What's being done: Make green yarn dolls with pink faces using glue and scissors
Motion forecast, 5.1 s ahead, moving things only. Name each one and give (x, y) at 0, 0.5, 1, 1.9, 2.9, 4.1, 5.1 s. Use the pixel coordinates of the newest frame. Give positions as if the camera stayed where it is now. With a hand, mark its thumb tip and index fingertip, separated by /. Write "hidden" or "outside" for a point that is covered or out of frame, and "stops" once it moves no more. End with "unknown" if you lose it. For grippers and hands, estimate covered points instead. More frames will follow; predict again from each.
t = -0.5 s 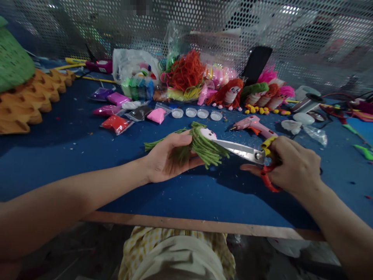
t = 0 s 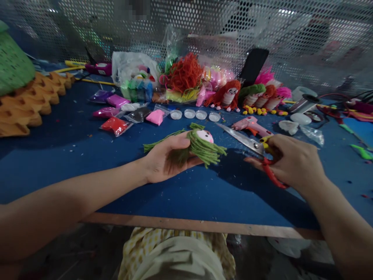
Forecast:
green yarn doll with pink face: (200, 145) (203, 152) (209, 157) (208, 150) (208, 152) (201, 145) (201, 145)
scissors with red and yellow handles: (258, 147) (265, 155) (272, 162) stops
pink hot glue gun: (251, 124) (251, 124) (251, 124) (251, 124) (251, 124) (251, 124) (267, 103)
left hand: (198, 141)/(205, 135) (214, 165)/(202, 143) (224, 169)/(210, 133) (219, 159)/(206, 129) (213, 164)/(208, 133) (214, 147)/(199, 130) (212, 152)/(201, 133)
right hand: (246, 160)/(274, 156) (278, 159)/(277, 154) (220, 154)/(214, 152) (223, 151)/(217, 144) (220, 155)/(220, 156) (266, 142)/(272, 145) (264, 113)/(278, 102)

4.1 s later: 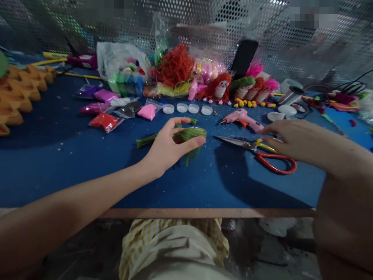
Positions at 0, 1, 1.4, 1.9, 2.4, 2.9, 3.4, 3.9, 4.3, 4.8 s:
green yarn doll with pink face: (192, 138) (193, 138) (195, 142) (196, 143) (196, 143) (195, 142) (195, 141) (192, 137) (200, 139) (204, 145)
pink hot glue gun: (242, 118) (255, 96) (262, 105) (250, 112) (251, 111) (252, 111) (253, 109) (272, 100) (238, 118) (232, 121)
left hand: (204, 139)/(190, 124) (203, 144)/(193, 126) (207, 152)/(194, 130) (210, 153)/(195, 130) (211, 152)/(195, 130) (211, 150)/(194, 129) (210, 150)/(194, 129) (207, 145)/(191, 126) (212, 154)/(197, 123) (215, 163)/(202, 127)
right hand: (254, 133)/(260, 135) (252, 105)/(265, 95) (239, 121)/(263, 100) (237, 126)/(248, 111) (236, 128)/(247, 115) (240, 126)/(248, 112) (242, 125)/(253, 108) (246, 119)/(266, 98) (236, 120)/(240, 115) (243, 156)/(216, 138)

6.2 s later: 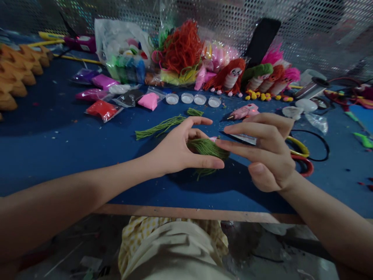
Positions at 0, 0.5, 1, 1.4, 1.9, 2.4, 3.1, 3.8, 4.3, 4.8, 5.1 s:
green yarn doll with pink face: (210, 149) (211, 146) (213, 148) (211, 149) (208, 148) (209, 145) (202, 125) (206, 134) (192, 117) (193, 119) (193, 120)
pink hot glue gun: (248, 111) (248, 111) (248, 111) (248, 111) (248, 111) (248, 111) (248, 111) (248, 111) (248, 111) (246, 112) (261, 102)
left hand: (222, 171)/(212, 126) (223, 168)/(211, 122) (225, 171)/(212, 123) (225, 172)/(212, 124) (224, 169)/(210, 125) (223, 167)/(208, 122) (218, 146)/(197, 99) (215, 152)/(203, 105) (210, 134)/(192, 90) unknown
right hand: (257, 164)/(216, 142) (266, 167)/(222, 140) unknown

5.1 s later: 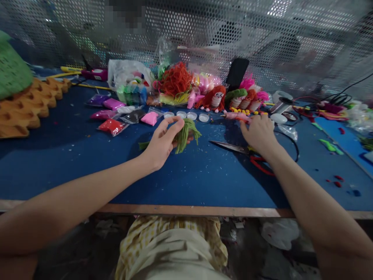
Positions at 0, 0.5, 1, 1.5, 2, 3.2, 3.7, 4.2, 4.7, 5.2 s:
green yarn doll with pink face: (185, 133) (186, 135) (194, 153) (195, 156) stops
single strand of green yarn: hidden hidden hidden (182, 136) (181, 137) (200, 128) (200, 133) (200, 139) (208, 138) (205, 138)
left hand: (184, 118)/(181, 120) (186, 123)/(187, 129) (198, 149)/(195, 135) (178, 128)/(182, 128) (178, 133)/(180, 133) (195, 134)/(196, 135) (200, 140)/(197, 137) (203, 146)/(196, 128) (205, 146)/(196, 129) (205, 150)/(197, 131)
right hand: (239, 123)/(248, 120) (218, 144)/(211, 144) (217, 142)/(215, 142) (228, 129)/(224, 132) (233, 135)/(226, 137) (206, 132)/(203, 132) (201, 143)/(202, 138) (198, 149)/(201, 143) (200, 146)/(204, 144) (201, 142)/(204, 139)

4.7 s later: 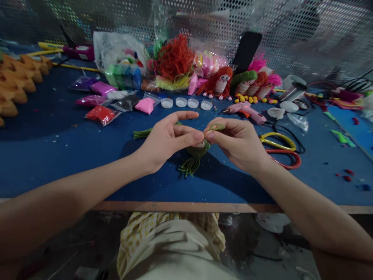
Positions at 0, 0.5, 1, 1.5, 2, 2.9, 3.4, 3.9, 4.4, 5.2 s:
single strand of green yarn: (212, 128) (209, 128) (210, 125) (209, 124) (210, 125) (208, 127) (206, 127) (204, 125) (204, 137) (201, 137)
left hand: (209, 138)/(198, 117) (208, 142)/(199, 120) (208, 143)/(202, 124) (203, 136)/(200, 125) (204, 139)/(201, 126) (200, 135)/(198, 129) (197, 133)/(196, 122) (194, 129)/(186, 110) (210, 143)/(208, 137) (203, 139)/(199, 143)
right hand: (203, 137)/(207, 135) (204, 133)/(207, 129) (209, 126)/(214, 126) (209, 125)/(213, 123) (207, 128)/(209, 125) (207, 128)/(210, 125) (212, 123)/(216, 123) (214, 123)/(218, 123) (203, 142)/(205, 140) (203, 141)/(199, 143)

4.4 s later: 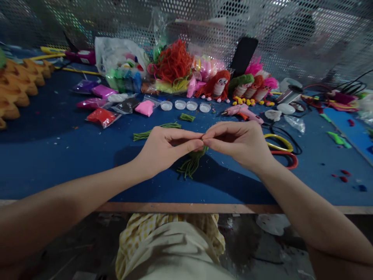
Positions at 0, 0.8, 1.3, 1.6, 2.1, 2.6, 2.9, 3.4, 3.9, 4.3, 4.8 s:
green yarn doll with pink face: (195, 154) (195, 154) (195, 154) (195, 154) (197, 146) (198, 149) (197, 150) (189, 136) (180, 124) stops
single strand of green yarn: (203, 138) (199, 139) (198, 139) (191, 132) hidden hidden hidden hidden hidden hidden hidden
left hand: (208, 144)/(206, 138) (201, 141)/(198, 145) (202, 141)/(199, 144) (189, 132)/(188, 135) (191, 134)/(188, 137) (193, 136)/(189, 142) (193, 138)/(193, 139) (186, 131)/(192, 126) (176, 125)/(182, 116) stops
right hand: (202, 143)/(203, 142) (202, 143)/(198, 145) (203, 143)/(197, 144) (199, 160)/(198, 135) (201, 153)/(198, 131) (204, 158)/(197, 128) (205, 162)/(195, 120) (232, 111)/(221, 102) (308, 116)/(285, 126) (329, 73)/(316, 68) (322, 71)/(312, 85)

